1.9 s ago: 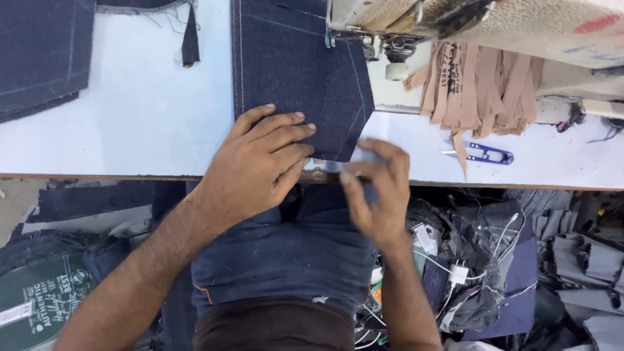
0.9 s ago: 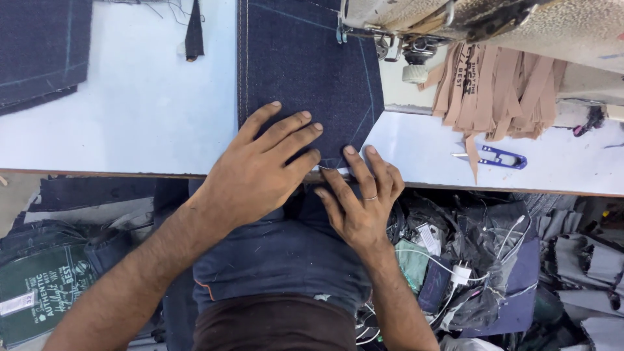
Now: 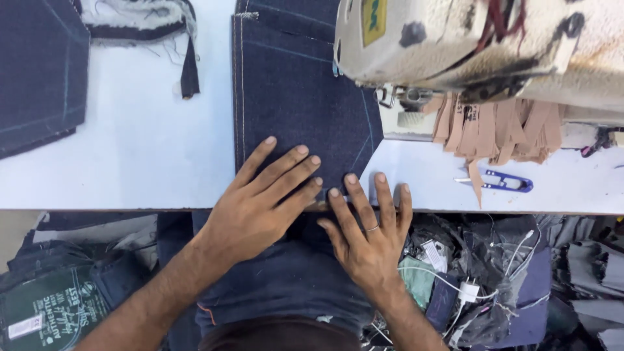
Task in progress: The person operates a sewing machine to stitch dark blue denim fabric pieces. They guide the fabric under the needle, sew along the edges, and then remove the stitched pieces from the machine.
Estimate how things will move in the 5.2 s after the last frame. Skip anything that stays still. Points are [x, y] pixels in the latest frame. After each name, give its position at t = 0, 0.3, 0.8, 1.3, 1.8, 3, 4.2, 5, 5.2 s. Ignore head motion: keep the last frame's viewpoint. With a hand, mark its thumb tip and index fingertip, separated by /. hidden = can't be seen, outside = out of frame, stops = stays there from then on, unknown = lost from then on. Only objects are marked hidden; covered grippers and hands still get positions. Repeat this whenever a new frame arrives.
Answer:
dark blue denim pocket piece: [304, 115] [303, 91] [298, 44] outside outside outside stops
tan printed label strip: hidden hidden hidden hidden hidden hidden [338, 172] [313, 174] [313, 173]
left hand: [303, 205]/[313, 183] [308, 190]/[316, 166] [312, 135]/[318, 117] [318, 78]/[323, 58] [314, 68]/[316, 55] [306, 65]/[308, 54] [318, 180]/[331, 154] [291, 170]/[309, 150] [291, 173]/[310, 146]
right hand: [323, 220]/[334, 193] [324, 207]/[337, 175] [324, 162]/[339, 130] [333, 114]/[353, 94] [362, 122]/[379, 102] [457, 68]/[493, 58] [341, 181]/[347, 164] [319, 200]/[318, 177] [315, 202]/[310, 176]

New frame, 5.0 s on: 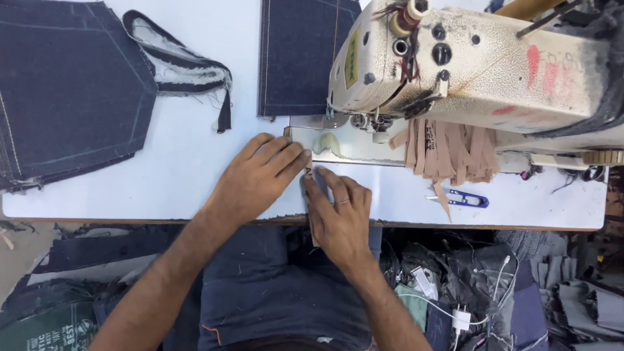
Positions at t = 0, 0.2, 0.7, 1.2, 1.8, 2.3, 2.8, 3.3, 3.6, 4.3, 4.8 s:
dark blue denim pocket piece: [68, 90] [68, 90] [68, 90] [79, 97] [284, 168] [275, 181] [294, 211] [302, 200] [308, 199] stops
tan printed label strip: [309, 175] [309, 176] [317, 188] [317, 189] hidden hidden [320, 150] [319, 140] [318, 142] hidden hidden
left hand: [292, 173]/[305, 157] [292, 175]/[306, 154] [74, 102]/[35, 70] [20, 103]/outside [215, 166]/[203, 137] [270, 145]/[267, 110] [280, 173]/[284, 167] [311, 156]/[316, 141] [304, 149]/[311, 137] [307, 148]/[310, 138] [307, 162]/[309, 148]
right hand: [314, 198]/[313, 176] [311, 201]/[307, 178] [310, 199]/[316, 172] [311, 198]/[319, 171] [310, 206]/[325, 173] [307, 204]/[320, 180] [309, 202]/[317, 171] [310, 205]/[322, 174] [312, 206]/[318, 178] stops

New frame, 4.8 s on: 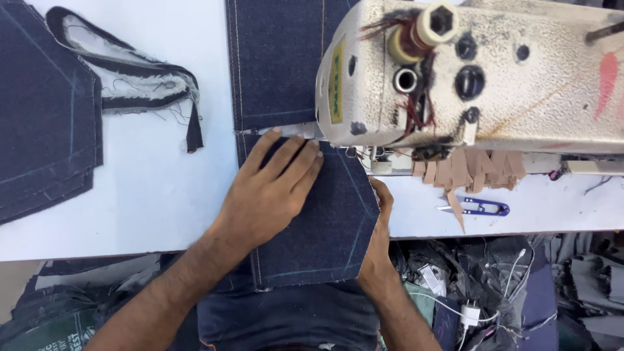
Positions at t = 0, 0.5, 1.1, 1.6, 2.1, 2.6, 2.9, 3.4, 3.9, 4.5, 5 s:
dark blue denim pocket piece: [310, 213] [305, 207] [303, 190] [301, 185] [309, 180] [302, 177] [297, 172] [302, 169] [298, 167] [295, 172] [295, 173]
left hand: [308, 177]/[311, 160] [308, 182]/[314, 154] [308, 169]/[314, 139] [307, 164]/[313, 136] [299, 179]/[310, 157] [304, 261]/[314, 220] [308, 245]/[313, 216] [308, 239]/[311, 220] [311, 241]/[307, 222] [303, 242]/[302, 228] [304, 241]/[303, 227]
right hand: [316, 223]/[321, 193] [353, 196]/[360, 166] [324, 185]/[330, 154] [321, 179]/[328, 147] [334, 208]/[339, 181] [342, 230]/[342, 222] [347, 224]/[346, 216] [312, 253]/[319, 236] [315, 249]/[321, 234] [314, 250]/[322, 237] [333, 233]/[334, 225]

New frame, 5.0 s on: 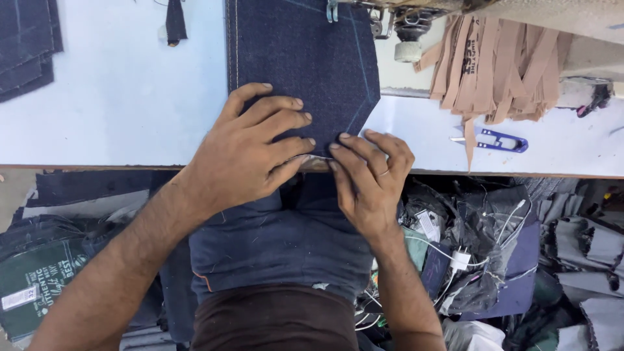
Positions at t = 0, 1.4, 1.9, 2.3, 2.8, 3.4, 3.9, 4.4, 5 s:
dark blue denim pocket piece: [300, 74] [308, 47] [310, 1] outside outside outside outside stops
left hand: [304, 163]/[304, 146] [304, 160]/[315, 140] [313, 122]/[321, 99] [312, 71]/[325, 54] [313, 11]/outside outside outside outside outside
right hand: [338, 161]/[340, 149] [326, 183]/[333, 150] [328, 149]/[340, 111] [327, 106]/[345, 66] [335, 60]/[351, 33] [462, 53]/[480, 48] [483, 14]/[498, 13] [494, 18]/[512, 4] [481, 17]/outside

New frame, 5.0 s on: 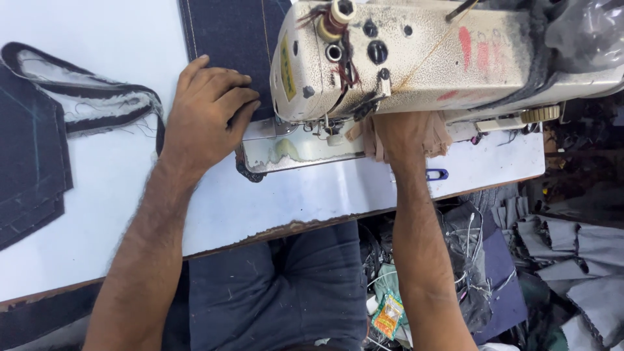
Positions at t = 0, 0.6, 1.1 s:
left hand: [255, 107]/[252, 97] [266, 121]/[268, 113] [267, 138]/[266, 134]
right hand: [377, 95]/[390, 78] [385, 82]/[400, 71] [394, 96]/[407, 90]

